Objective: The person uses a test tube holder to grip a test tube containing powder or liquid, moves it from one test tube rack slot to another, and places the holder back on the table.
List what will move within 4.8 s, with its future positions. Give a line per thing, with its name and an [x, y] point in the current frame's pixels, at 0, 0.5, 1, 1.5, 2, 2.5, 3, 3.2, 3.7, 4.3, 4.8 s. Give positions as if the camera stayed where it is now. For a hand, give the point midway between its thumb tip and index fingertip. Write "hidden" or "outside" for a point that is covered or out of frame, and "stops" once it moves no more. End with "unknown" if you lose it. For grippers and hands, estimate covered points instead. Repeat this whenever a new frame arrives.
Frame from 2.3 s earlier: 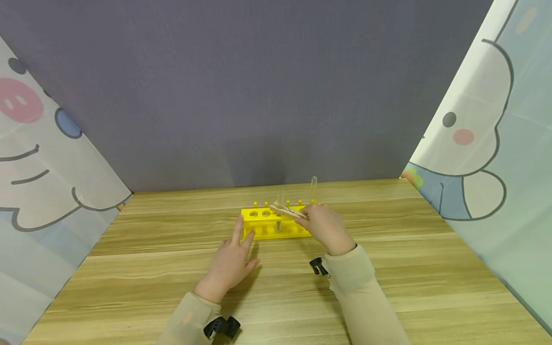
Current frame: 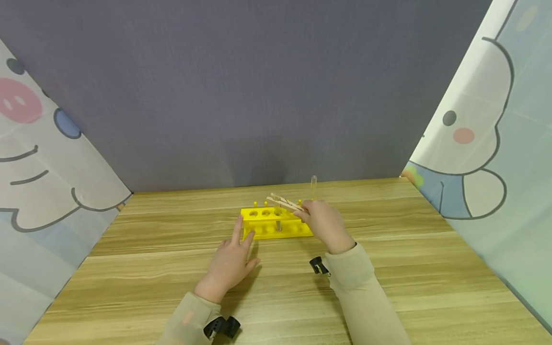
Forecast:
wooden test tube holder: [285, 203] [285, 201] [285, 200] [285, 198] [286, 196] [286, 196] [287, 192] [288, 192] [289, 192] [290, 192] [294, 192]

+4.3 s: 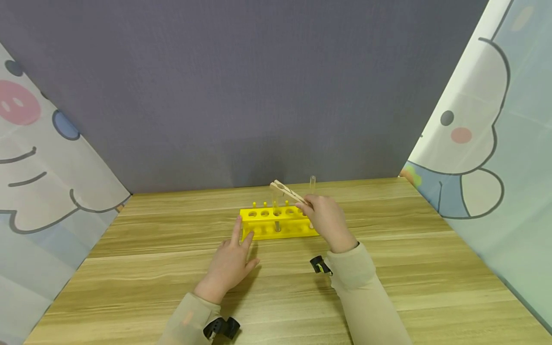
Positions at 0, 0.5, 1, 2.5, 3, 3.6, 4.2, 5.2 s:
wooden test tube holder: [289, 192] [293, 192] [297, 193] [311, 192] [313, 192] [317, 190] stops
right hand: [300, 212] [302, 212] [306, 212] [319, 210] [322, 211] [324, 208] stops

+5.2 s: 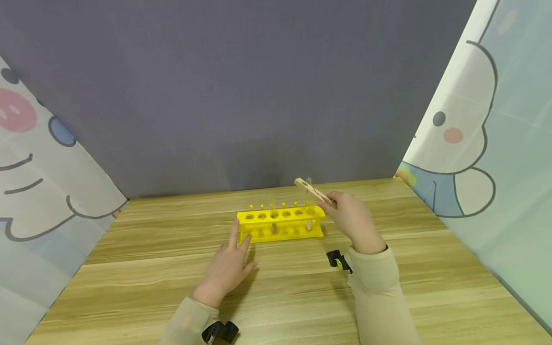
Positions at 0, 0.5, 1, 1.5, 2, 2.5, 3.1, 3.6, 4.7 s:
wooden test tube holder: [314, 191] [314, 191] [314, 191] [315, 192] [317, 190] [321, 191] [323, 191] [324, 192] [325, 188]
right hand: [321, 206] [322, 207] [321, 208] [324, 208] [326, 209] [329, 210] [331, 209] [332, 210] [333, 203]

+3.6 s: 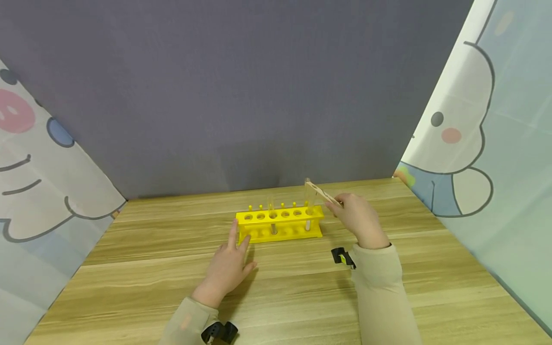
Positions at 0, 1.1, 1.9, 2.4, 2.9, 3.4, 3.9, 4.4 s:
wooden test tube holder: [323, 193] [323, 188] [325, 191] [331, 194] [333, 199] [333, 209] [334, 221] [332, 225]
right hand: [331, 211] [331, 203] [334, 203] [340, 207] [342, 211] [342, 221] [341, 231] [342, 234]

